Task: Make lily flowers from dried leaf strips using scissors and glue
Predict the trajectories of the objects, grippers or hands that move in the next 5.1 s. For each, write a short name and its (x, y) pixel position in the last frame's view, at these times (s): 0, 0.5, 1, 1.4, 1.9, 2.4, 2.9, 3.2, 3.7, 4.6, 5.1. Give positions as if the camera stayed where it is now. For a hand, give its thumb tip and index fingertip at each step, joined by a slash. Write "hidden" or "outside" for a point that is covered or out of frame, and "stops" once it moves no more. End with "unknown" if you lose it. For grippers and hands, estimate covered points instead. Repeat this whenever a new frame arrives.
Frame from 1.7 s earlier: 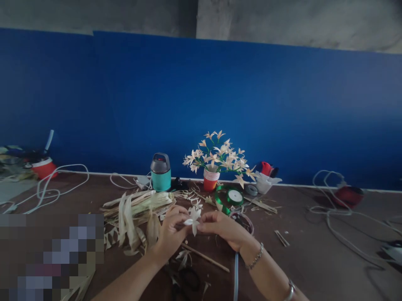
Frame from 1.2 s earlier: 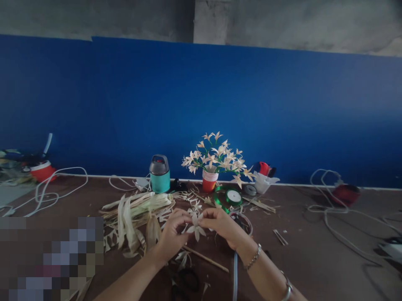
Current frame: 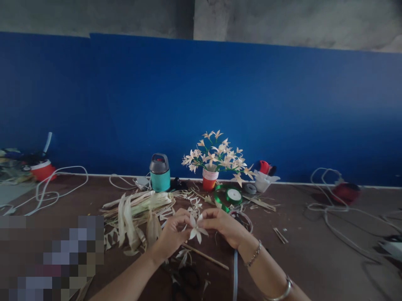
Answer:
small dried-leaf lily flower: (197, 227) (193, 225) (194, 219) (189, 212) (196, 209) (207, 214) stops
left hand: (199, 231)/(195, 233) (196, 226)/(191, 230) (193, 221)/(192, 218) (180, 214)/(183, 213) (187, 204)/(189, 205) (200, 206)/(203, 208) (191, 193)/(194, 195) (177, 206)/(176, 210) (189, 224)/(188, 215) (177, 211)/(186, 212) (170, 202)/(174, 201)
right hand: (197, 224)/(200, 226) (198, 228)/(201, 227) (199, 224)/(200, 224) (208, 205)/(205, 205) (224, 194)/(221, 195) (229, 194)/(224, 194) (228, 192)/(223, 197) (200, 253)/(197, 258) (188, 281)/(182, 267) (196, 293)/(180, 282) (189, 284)/(174, 273)

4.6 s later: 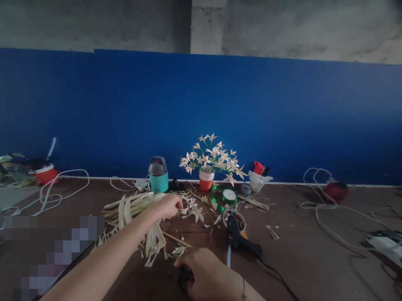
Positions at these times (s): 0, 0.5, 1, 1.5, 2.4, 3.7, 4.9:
black scissors: (182, 273) (174, 267) (173, 257) (194, 228) (200, 218) (187, 240) (199, 231)
wide tan dried leaf piece: (154, 239) (154, 239) (154, 239) (151, 235) (144, 222) (174, 234) (174, 222)
left hand: (175, 211)/(183, 212) (168, 202)/(172, 201) (171, 190)/(176, 191) unknown
right hand: (191, 285)/(177, 275) (185, 276)/(171, 266) (185, 269)/(169, 253) (193, 229)/(192, 215) (198, 225)/(196, 212) (183, 251)/(182, 239) (187, 233)/(195, 227)

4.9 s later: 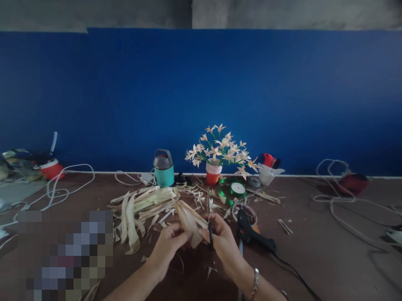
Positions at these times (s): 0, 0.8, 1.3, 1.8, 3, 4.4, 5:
black scissors: (210, 227) (207, 228) (205, 227) (199, 236) (202, 237) (211, 226) (212, 224)
wide tan dried leaf piece: (189, 222) (149, 212) stops
long pale dried leaf strip: (131, 222) (130, 229) (120, 200) (142, 208) (151, 221) (187, 211) (193, 210)
left hand: (195, 231)/(195, 234) (138, 214)/(132, 216) (133, 204)/(130, 209) (170, 199)/(170, 203) (181, 214)/(178, 214) (201, 227)/(201, 230) (202, 227)/(199, 234)
right hand: (198, 229)/(205, 222) (199, 233)/(203, 221) (198, 235)/(201, 223) (191, 245)/(194, 238) (189, 240)/(194, 238) (196, 232)/(204, 220) (197, 231)/(205, 219)

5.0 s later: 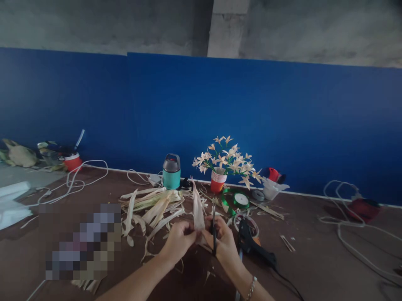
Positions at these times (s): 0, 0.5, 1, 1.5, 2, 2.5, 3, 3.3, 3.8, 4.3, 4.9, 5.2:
black scissors: (214, 228) (216, 224) (217, 222) (214, 224) (219, 221) (213, 227) (202, 239) (198, 242) (197, 242) (199, 240) stops
long pale dried leaf strip: (198, 211) (200, 214) (196, 216) (198, 216) (189, 211) (193, 213) (174, 203) (175, 204) (176, 204) (177, 205) (177, 202) (178, 201)
left hand: (204, 230)/(200, 237) (204, 232)/(200, 239) (200, 224)/(198, 232) (207, 234)/(203, 236) (197, 220)/(195, 226) (204, 229)/(202, 232) (184, 210)/(182, 221) (187, 213)/(186, 223) (188, 216)/(187, 227) (188, 213)/(187, 224) (188, 212)/(189, 219) (188, 211)/(190, 218)
right hand: (199, 232)/(207, 223) (201, 231)/(208, 222) (203, 229)/(211, 221) (203, 231)/(206, 222) (205, 227)/(212, 217) (201, 231)/(206, 224) (192, 245)/(192, 241) (187, 252)/(187, 245) (186, 251)/(188, 247) (187, 248)/(191, 248) (188, 246)/(192, 248) (189, 246)/(193, 247)

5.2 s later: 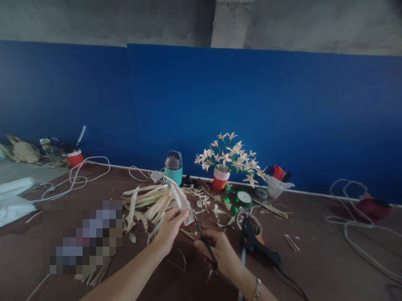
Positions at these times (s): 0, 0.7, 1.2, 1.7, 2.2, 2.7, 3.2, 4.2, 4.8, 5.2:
long pale dried leaf strip: (180, 199) (183, 197) (183, 199) (185, 199) (187, 198) (187, 198) (190, 203) stops
left hand: (190, 210)/(192, 216) (192, 211)/(193, 218) (193, 215)/(194, 223) (193, 214)/(194, 222) (193, 215)/(196, 220) (194, 215)/(197, 219) (197, 219)/(201, 222) (197, 221)/(201, 222) (196, 221)/(199, 223) (196, 221)/(198, 224)

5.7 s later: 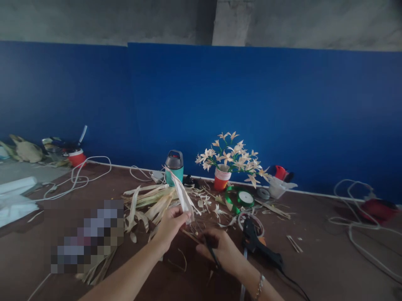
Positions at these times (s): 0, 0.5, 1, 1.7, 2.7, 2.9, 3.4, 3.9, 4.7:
long pale dried leaf strip: (183, 196) (185, 201) (186, 201) (188, 199) (186, 200) (186, 201) (185, 205) (184, 209) (187, 213)
left hand: (191, 212)/(190, 219) (194, 219)/(195, 220) (193, 221)/(190, 222) (193, 220)/(190, 221) (195, 220)/(193, 221) (196, 220)/(193, 221) (193, 212)/(193, 215) (194, 213)/(193, 215) (197, 218)/(196, 216)

